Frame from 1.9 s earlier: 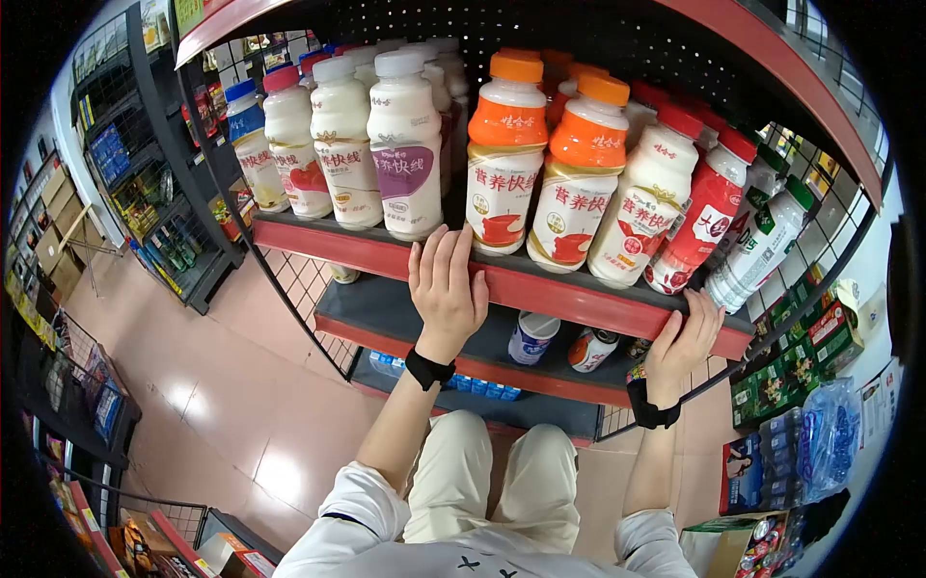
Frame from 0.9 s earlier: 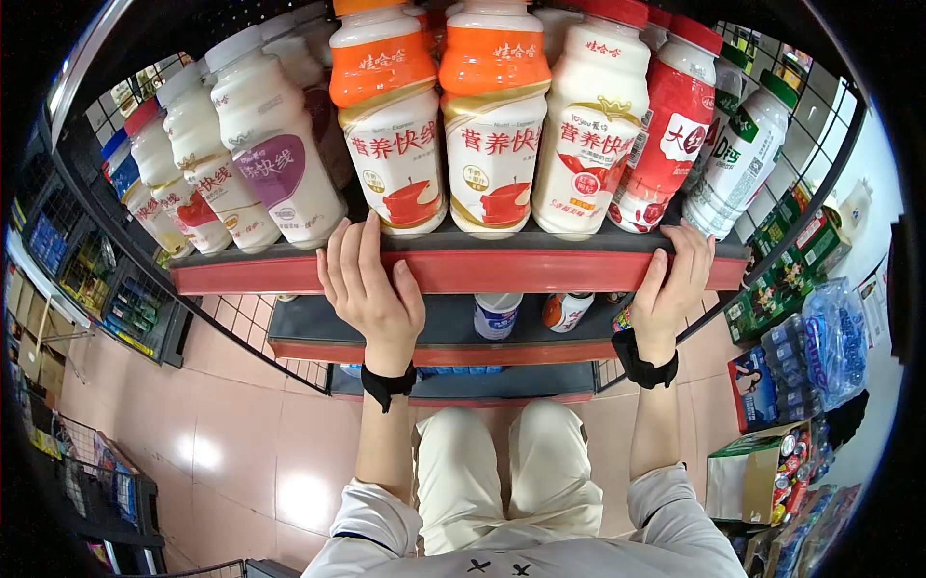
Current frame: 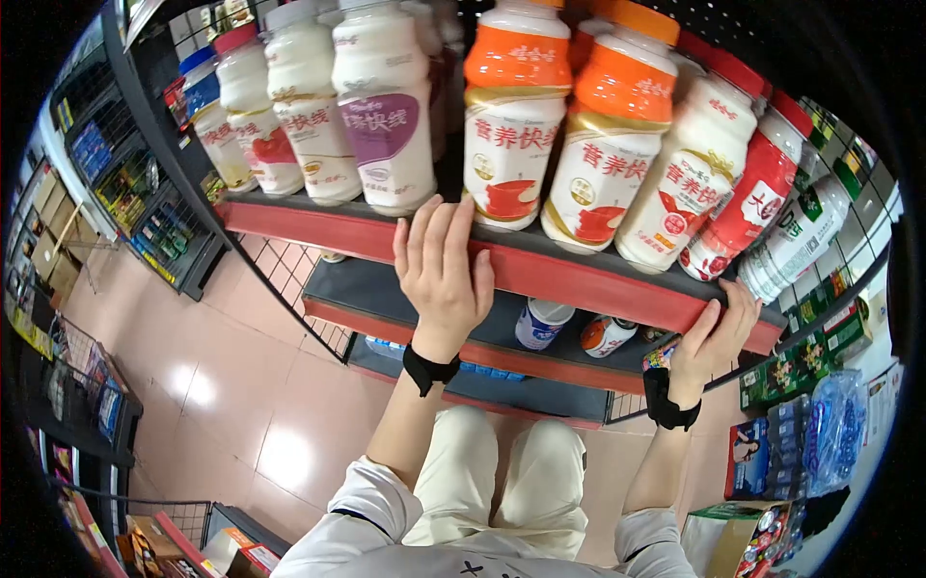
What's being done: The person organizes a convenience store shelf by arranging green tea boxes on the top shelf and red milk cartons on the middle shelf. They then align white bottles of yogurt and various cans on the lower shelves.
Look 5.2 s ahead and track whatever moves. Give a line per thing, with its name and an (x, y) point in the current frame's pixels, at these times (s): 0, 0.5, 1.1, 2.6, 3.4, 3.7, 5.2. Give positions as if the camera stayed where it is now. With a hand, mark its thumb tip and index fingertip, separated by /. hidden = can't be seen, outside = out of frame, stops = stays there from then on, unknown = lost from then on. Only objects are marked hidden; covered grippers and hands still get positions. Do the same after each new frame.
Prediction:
left hand: (475, 248)/(463, 198) (478, 250)/(464, 199) (480, 243)/(468, 201) (472, 253)/(462, 200) (474, 253)/(459, 203) (471, 253)/(456, 202) (475, 269)/(457, 221)
right hand: (716, 301)/(725, 280) (716, 300)/(725, 280) (713, 296)/(721, 280) (710, 303)/(726, 282) (707, 302)/(721, 283) (706, 303)/(721, 283) (740, 299)/(750, 278)

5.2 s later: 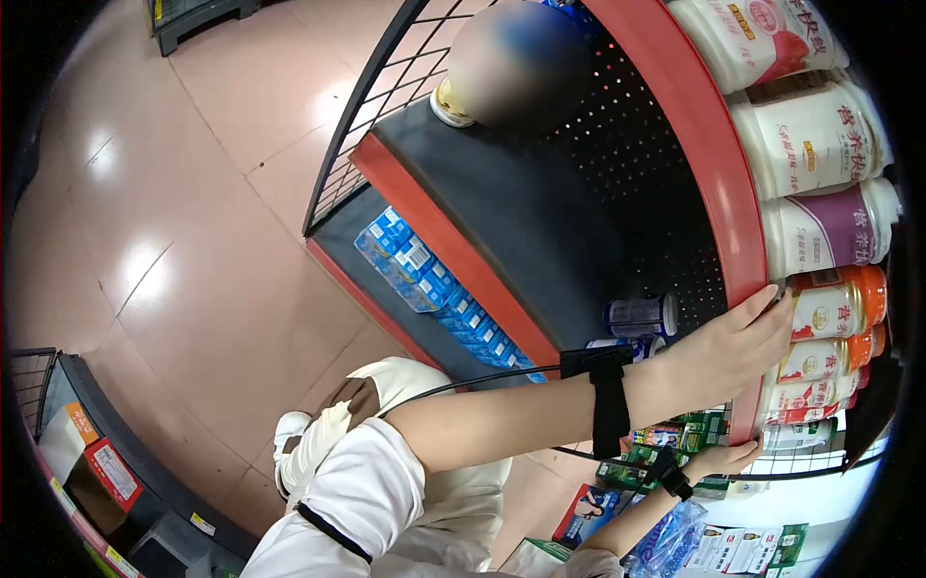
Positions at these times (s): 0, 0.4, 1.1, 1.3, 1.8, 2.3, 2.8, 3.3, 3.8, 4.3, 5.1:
white yogurt drink bottle with blue top: (460, 95) (460, 95) (509, 64) (503, 64) (491, 77) (493, 68) (512, 131) (544, 128) stops
left hand: (755, 363)/(782, 323) (621, 310)/(649, 293) (480, 108)/(468, 59) (479, 105)/(467, 61) (479, 103)/(470, 65) (484, 105)/(472, 68) (510, 150)/(523, 98) (548, 295)/(563, 270) (541, 294)/(558, 272) stops

